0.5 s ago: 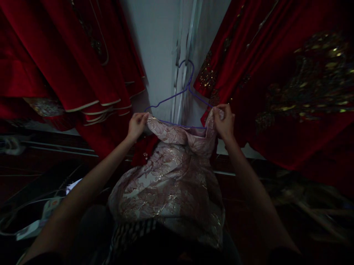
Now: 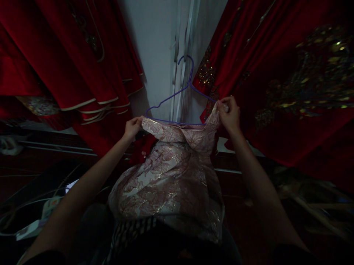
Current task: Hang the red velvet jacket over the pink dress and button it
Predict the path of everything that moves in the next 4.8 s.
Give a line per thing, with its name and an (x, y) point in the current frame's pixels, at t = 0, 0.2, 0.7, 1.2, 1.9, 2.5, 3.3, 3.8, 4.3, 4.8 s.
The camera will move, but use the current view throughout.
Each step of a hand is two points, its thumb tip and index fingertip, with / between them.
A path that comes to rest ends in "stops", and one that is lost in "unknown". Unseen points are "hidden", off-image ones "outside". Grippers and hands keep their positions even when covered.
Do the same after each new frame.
pink brocade dress: (171, 177) (171, 177) (171, 177) (171, 176) (173, 178) (173, 177) (173, 179) (172, 180) (167, 184) (167, 184)
red velvet jacket: (142, 148) (142, 148) (142, 148) (142, 148) (142, 148) (145, 144) (151, 133) (156, 122) (156, 118) (166, 120)
left hand: (142, 118)/(144, 119) (142, 118)/(144, 120) (143, 113)/(145, 116) (140, 118)/(142, 119) (157, 102)/(159, 104) (140, 144)/(141, 138) unknown
right hand: (219, 102)/(219, 102) (220, 102)/(220, 101) (219, 101)/(221, 99) (220, 101)/(223, 97) (215, 103)/(215, 107) (215, 104)/(214, 109) (211, 109)/(213, 113) (188, 106)/(192, 108) (188, 103)/(192, 102) (222, 108)/(228, 102)

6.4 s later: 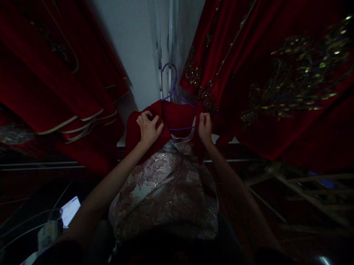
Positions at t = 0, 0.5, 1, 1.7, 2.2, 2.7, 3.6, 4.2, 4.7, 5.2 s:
red velvet jacket: (170, 121) (170, 128) (170, 131) (172, 129) (172, 129) (171, 128) (174, 132) (173, 131) (172, 130) (170, 130)
left hand: (163, 121)/(159, 119) (171, 139)/(170, 134) (172, 140)/(173, 137) (176, 139)/(175, 139) (175, 138)/(174, 140) (178, 138)/(179, 136) (184, 156)/(181, 157) (165, 148)/(162, 145) (159, 146)/(157, 141) (159, 145)/(157, 141)
right hand: (199, 115)/(197, 119) (179, 129)/(175, 129) (177, 139)/(174, 134) (181, 137)/(177, 130) (179, 136)/(176, 129) (179, 134)/(179, 127) (194, 154)/(195, 145) (183, 158)/(186, 153) (176, 154)/(177, 149) (162, 143)/(162, 142)

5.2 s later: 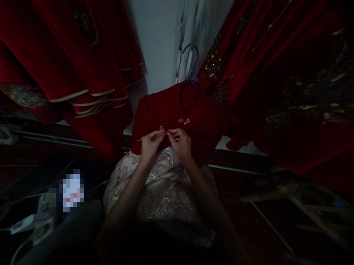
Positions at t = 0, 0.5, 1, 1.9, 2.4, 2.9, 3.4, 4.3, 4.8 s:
left hand: (166, 135)/(164, 131) (165, 135)/(164, 133) (160, 147)/(158, 141) (167, 154)/(167, 149) (165, 152)/(164, 148) (168, 153)/(162, 146) (167, 153)/(165, 151) (167, 154)/(167, 153) (167, 153)/(165, 151)
right hand: (169, 134)/(169, 132) (170, 132)/(168, 130) (188, 147)/(186, 146) (195, 142)/(197, 142) (183, 156)/(181, 154) (171, 147)/(173, 146) (171, 150)/(172, 149) stops

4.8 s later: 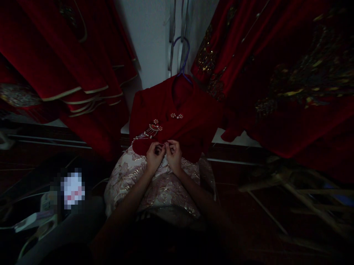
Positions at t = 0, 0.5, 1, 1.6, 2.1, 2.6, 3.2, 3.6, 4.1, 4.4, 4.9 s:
left hand: (164, 148)/(162, 145) (164, 148)/(162, 146) (164, 148)/(163, 146) (166, 148)/(164, 145) (166, 148)/(164, 145) (166, 148)/(165, 145) (166, 148)/(164, 146) (165, 147)/(164, 146) (155, 128)/(157, 127) (157, 127)/(158, 126) (158, 127)/(158, 126)

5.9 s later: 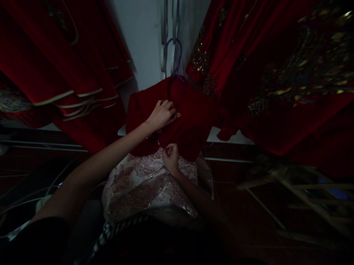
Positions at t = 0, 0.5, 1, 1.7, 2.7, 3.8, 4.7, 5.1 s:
red velvet jacket: (174, 119) (173, 119) (173, 120) (169, 105) (130, 145) (130, 132) stops
left hand: (175, 117)/(175, 114) (176, 118)/(177, 118) (165, 111)/(164, 100) (129, 96)/(130, 97) (143, 126)/(140, 126) (161, 123)/(157, 125) (170, 133)/(171, 131) (170, 133)/(171, 131)
right hand: (166, 150)/(167, 148) (176, 144)/(177, 146) (165, 105)/(176, 98) (200, 99)/(205, 101) (211, 100)/(210, 101) (214, 113)/(213, 115) (228, 107)/(226, 108) (225, 103)/(223, 106)

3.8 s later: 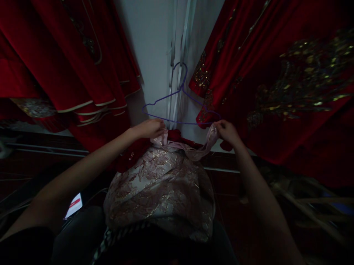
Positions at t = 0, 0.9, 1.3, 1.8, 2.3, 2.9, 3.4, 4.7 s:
pink brocade dress: (165, 188) (161, 187) (161, 188) (162, 186) (163, 182) stops
red velvet jacket: (139, 151) (139, 151) (139, 151) (139, 151) (139, 151) (139, 151) (134, 149) (146, 123)
left hand: (166, 131)/(163, 133) (174, 141)/(175, 139) (174, 141)/(175, 139) (172, 125)/(172, 127) (142, 119)/(143, 121) (153, 107)/(154, 108) (135, 147)/(136, 143) (161, 105)/(158, 102)
right hand: (215, 124)/(214, 125) (227, 118)/(225, 120) (224, 115)/(223, 118) (211, 109)/(209, 112) (217, 105)/(215, 109) (213, 108)/(212, 113) (212, 107)/(211, 113) (180, 114)/(183, 120)

